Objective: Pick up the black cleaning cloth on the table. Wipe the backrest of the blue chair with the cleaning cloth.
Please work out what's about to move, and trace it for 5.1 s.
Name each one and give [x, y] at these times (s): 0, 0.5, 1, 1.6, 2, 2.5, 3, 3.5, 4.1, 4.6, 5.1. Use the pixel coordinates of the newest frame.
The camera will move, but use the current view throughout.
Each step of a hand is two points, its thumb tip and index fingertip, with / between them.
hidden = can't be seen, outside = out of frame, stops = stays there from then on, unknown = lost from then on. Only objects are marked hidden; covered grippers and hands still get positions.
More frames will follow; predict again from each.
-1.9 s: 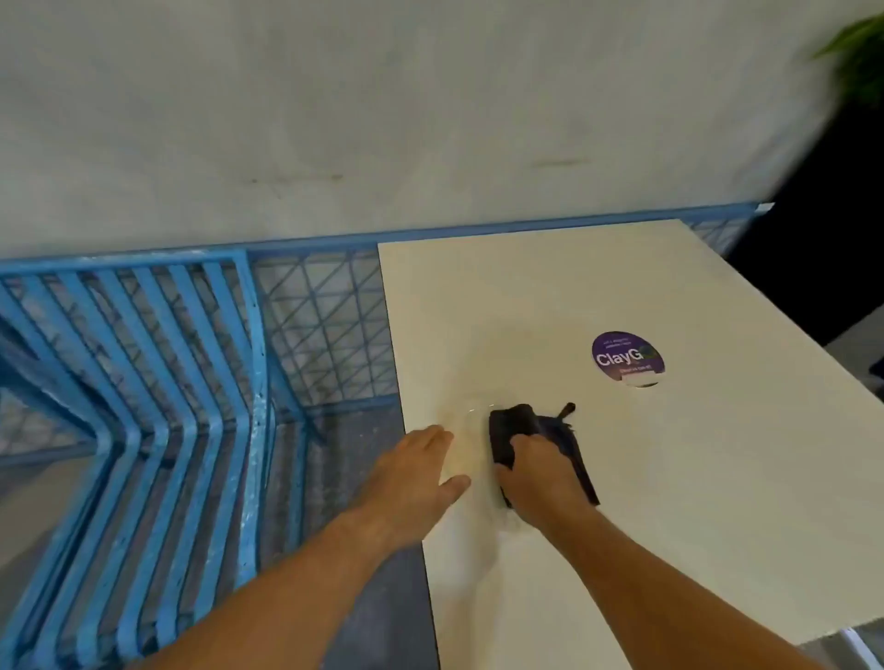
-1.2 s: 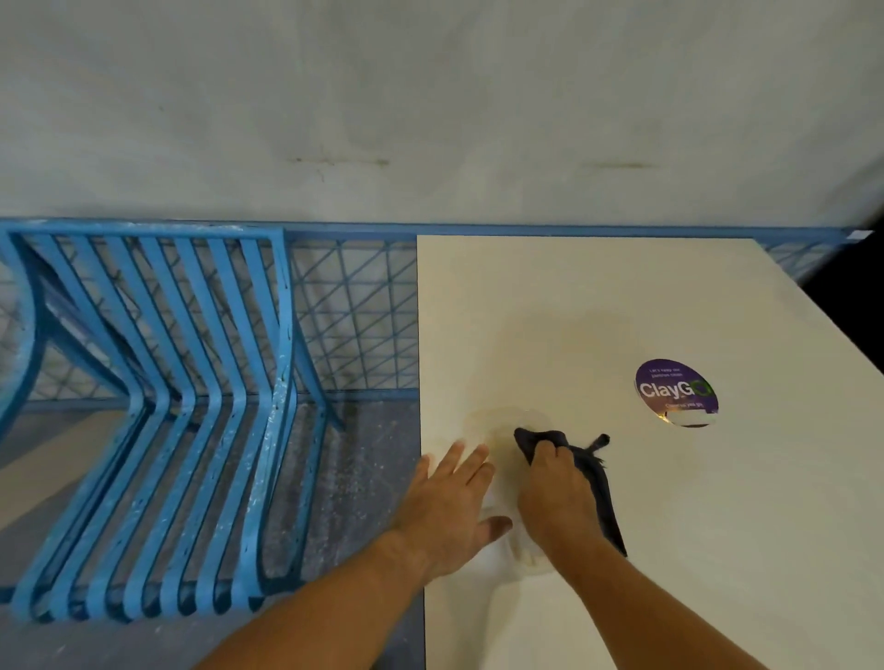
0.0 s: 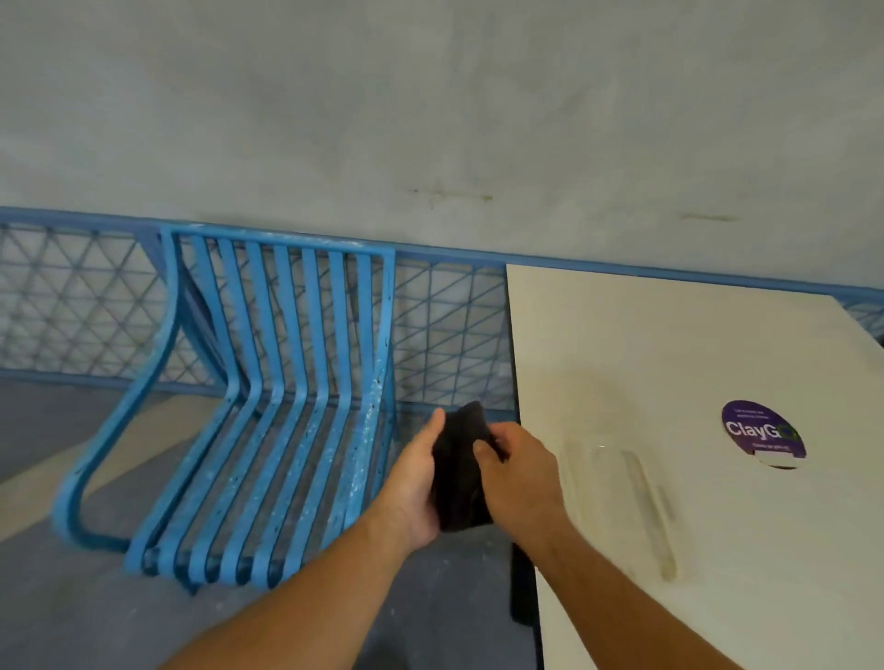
black cleaning cloth: [461, 467] [307, 472] [327, 516] [384, 513] [351, 503] [363, 491] [366, 466] [368, 454] [374, 426] [376, 407] [379, 401]
left hand: [447, 412]/[490, 446] [318, 422]/[327, 430] [330, 475]/[336, 481] [327, 463]/[329, 471] [304, 458]/[309, 464] [337, 445]/[339, 455] [349, 434]/[357, 445] [343, 422]/[359, 437] [337, 413]/[358, 434] [341, 382]/[360, 401] [355, 360]/[375, 378]
right hand: [480, 441]/[473, 436] [319, 469]/[311, 483] [325, 507]/[330, 503] [376, 517]/[391, 508] [325, 506]/[367, 504] [342, 498]/[366, 494] [351, 467]/[374, 471] [355, 450]/[366, 466] [364, 426]/[378, 434] [364, 407]/[382, 419] [366, 401]/[382, 411]

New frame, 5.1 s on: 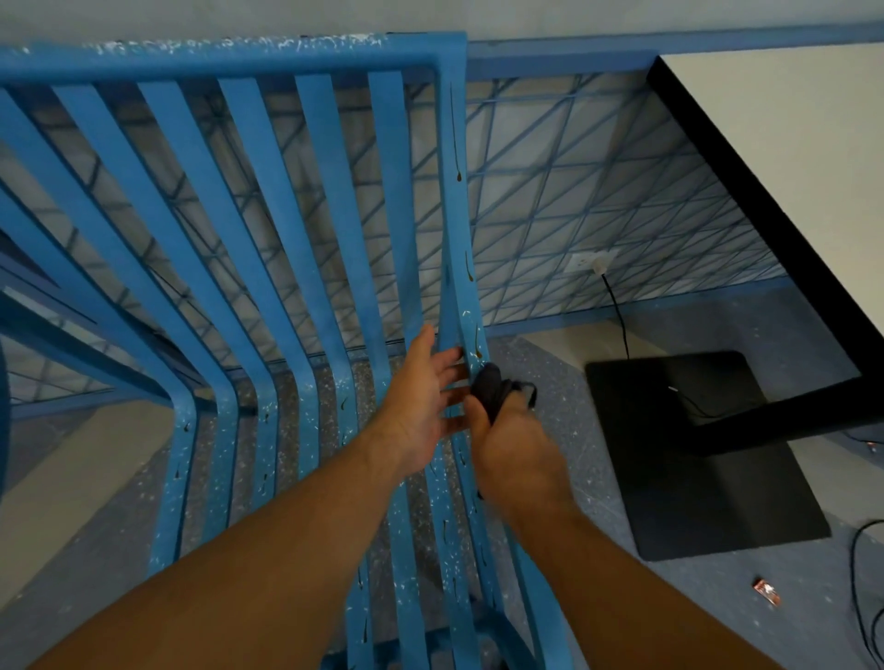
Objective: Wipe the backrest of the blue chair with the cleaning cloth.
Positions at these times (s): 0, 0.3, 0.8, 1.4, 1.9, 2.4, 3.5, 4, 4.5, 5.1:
black cleaning cloth: [490, 391] [488, 425] [481, 408] [471, 329] [513, 469] [471, 325] [473, 317] [463, 189] [448, 61] [467, 258]
left hand: [432, 327]/[473, 349] [424, 319]/[474, 346] [432, 320]/[479, 346] [414, 328]/[453, 346] [382, 299]/[398, 319] [348, 217]/[329, 209] [355, 158]/[344, 174] [352, 156]/[342, 173] [354, 158]/[341, 177] [354, 159]/[346, 185]
right hand: [473, 400]/[495, 403] [475, 448]/[510, 393] [467, 436]/[502, 376] [451, 347]/[494, 310] [484, 484]/[514, 479] [448, 334]/[482, 323] [452, 333]/[468, 328] [447, 192]/[465, 182] [433, 54]/[461, 19] [451, 262]/[462, 248]

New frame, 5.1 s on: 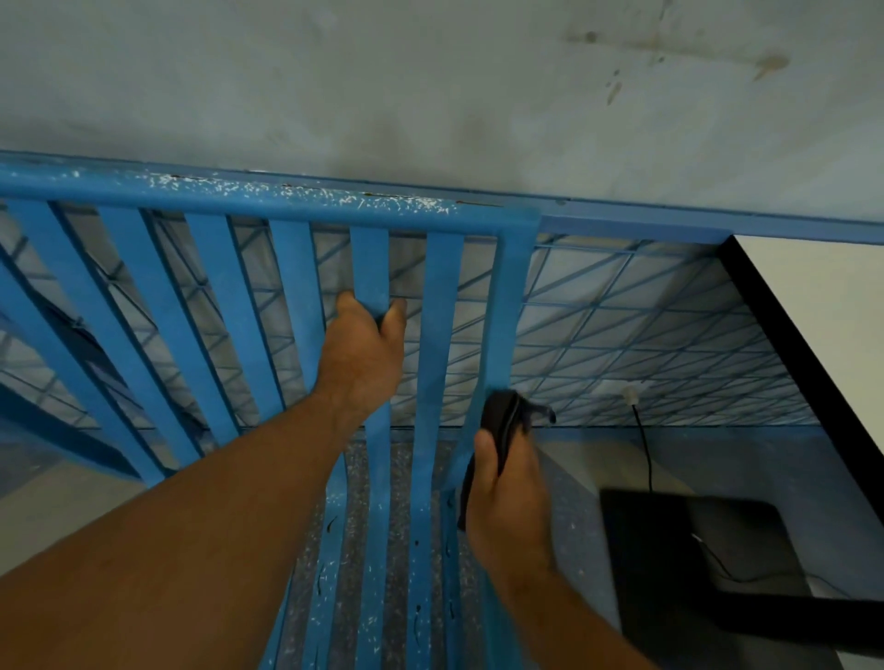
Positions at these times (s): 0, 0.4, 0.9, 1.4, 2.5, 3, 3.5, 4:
black cleaning cloth: [499, 423] [517, 258] [509, 217] [479, 219] [416, 219] [398, 210] [343, 202] [320, 200]
left hand: [395, 296]/[381, 317] [394, 296]/[376, 308] [395, 295]/[379, 312] [396, 295]/[376, 310] [395, 297]/[374, 310] [291, 277]/[255, 270] [322, 254]/[291, 274] [326, 256]/[299, 274]
right hand: [482, 435]/[494, 401] [499, 258]/[547, 211] [476, 210]/[497, 233] [453, 229]/[453, 209] [422, 219]/[406, 181] [407, 231]/[408, 187] [350, 213]/[341, 177] [298, 176]/[330, 196]

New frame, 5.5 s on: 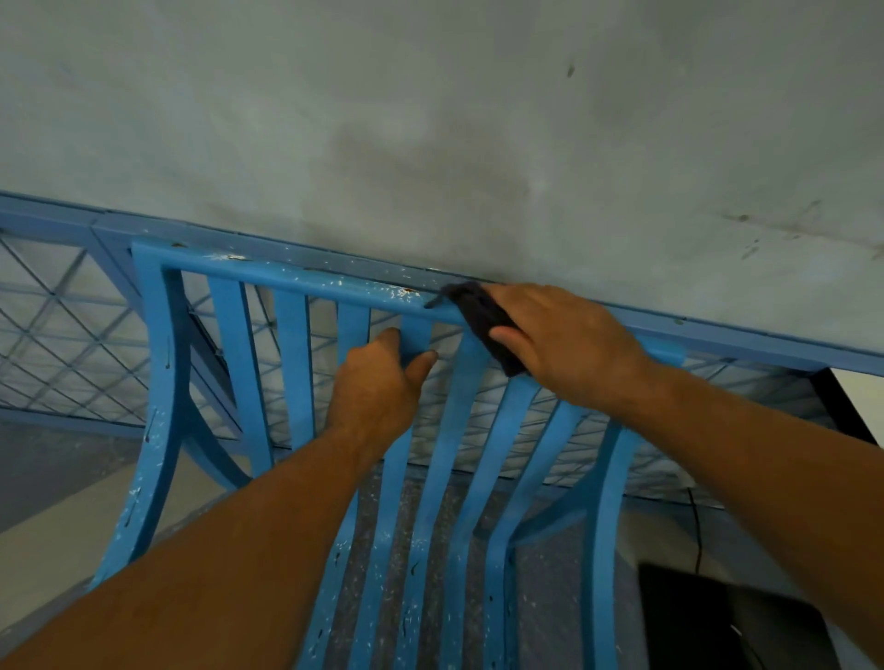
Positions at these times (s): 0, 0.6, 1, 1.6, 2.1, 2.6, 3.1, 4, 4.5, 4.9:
black cleaning cloth: [483, 319] [467, 316] [484, 330] [456, 312] [380, 308] [348, 305] [314, 285] [243, 285] [212, 268] [170, 260]
left hand: [432, 345]/[409, 354] [433, 345]/[404, 359] [431, 346]/[407, 352] [405, 365]/[386, 352] [331, 324]/[304, 313] [279, 315]/[238, 289] [247, 290]/[213, 294] [187, 292]/[150, 289] [171, 284]/[157, 296] [166, 287]/[154, 304]
right hand: [489, 325]/[481, 288] [465, 323]/[477, 294] [470, 268]/[499, 310] [448, 324]/[439, 260] [359, 262]/[386, 293] [327, 244]/[367, 290] [288, 272]/[306, 271] [202, 223]/[250, 260] [184, 257]/[218, 252] [157, 261]/[142, 216]

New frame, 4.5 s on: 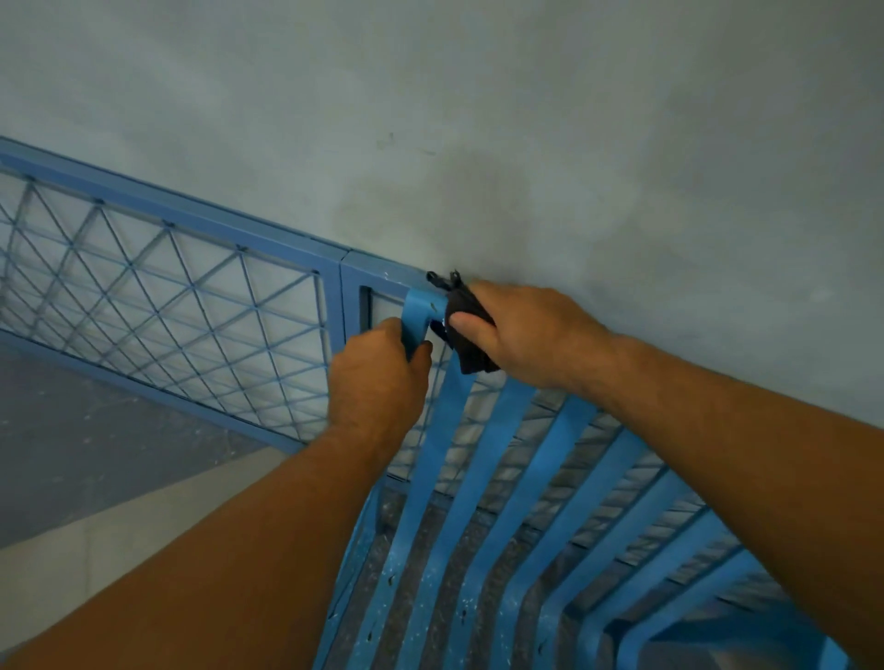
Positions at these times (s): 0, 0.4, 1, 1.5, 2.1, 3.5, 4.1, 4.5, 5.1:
black cleaning cloth: [467, 325] [437, 313] [420, 316] [669, 397] outside [712, 601] [660, 560] [760, 498] [618, 606]
left hand: [426, 333]/[406, 340] [423, 335]/[407, 349] [422, 336]/[412, 348] [433, 338]/[407, 355] [656, 414]/[613, 395] [666, 418]/[640, 429] stops
right hand: [454, 313]/[467, 307] [432, 314]/[418, 268] [411, 278]/[436, 285] [679, 411]/[672, 370] outside [711, 636]/[710, 595] [647, 604]/[655, 558] [756, 547]/[772, 503] [610, 643]/[608, 610]

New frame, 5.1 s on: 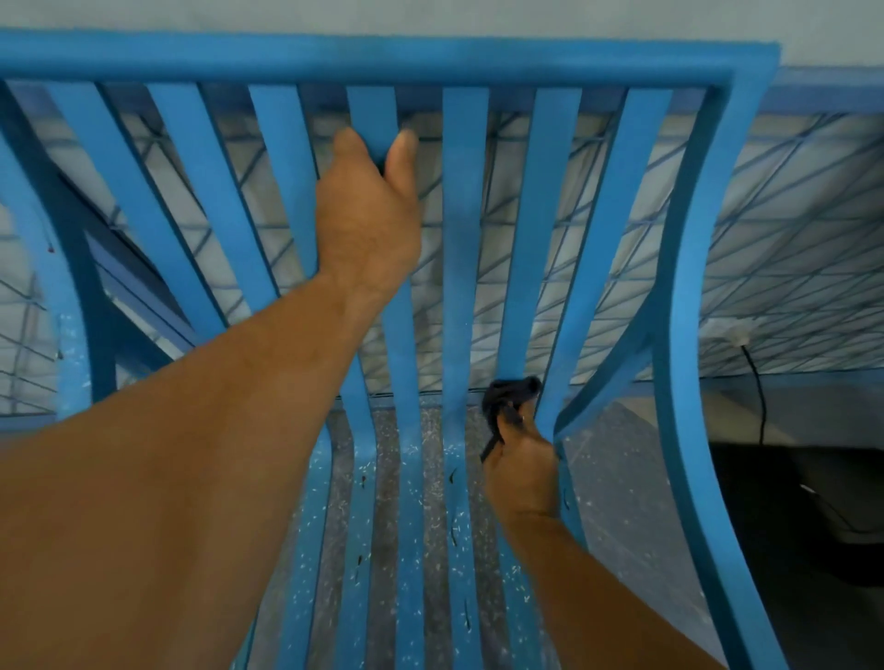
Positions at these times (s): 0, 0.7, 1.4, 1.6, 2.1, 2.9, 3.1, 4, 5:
black cleaning cloth: [508, 403] [459, 360] [462, 317] [461, 366] [365, 229] [388, 254] [399, 388] [344, 394] [224, 201]
left hand: [401, 124]/[382, 155] [372, 262]/[408, 266] [370, 282]/[414, 274] [365, 288]/[398, 274] [273, 224]/[301, 206] [172, 216]/[185, 190] [155, 230]/[166, 200] [167, 215]/[140, 206] [87, 183]/[173, 220]
right hand: [507, 440]/[501, 412] [465, 409]/[453, 364] [463, 356]/[453, 328] [461, 402]/[451, 372] [380, 300]/[367, 236] [394, 315]/[382, 258] [415, 416]/[404, 369] [364, 419]/[356, 377] [246, 262]/[228, 199]

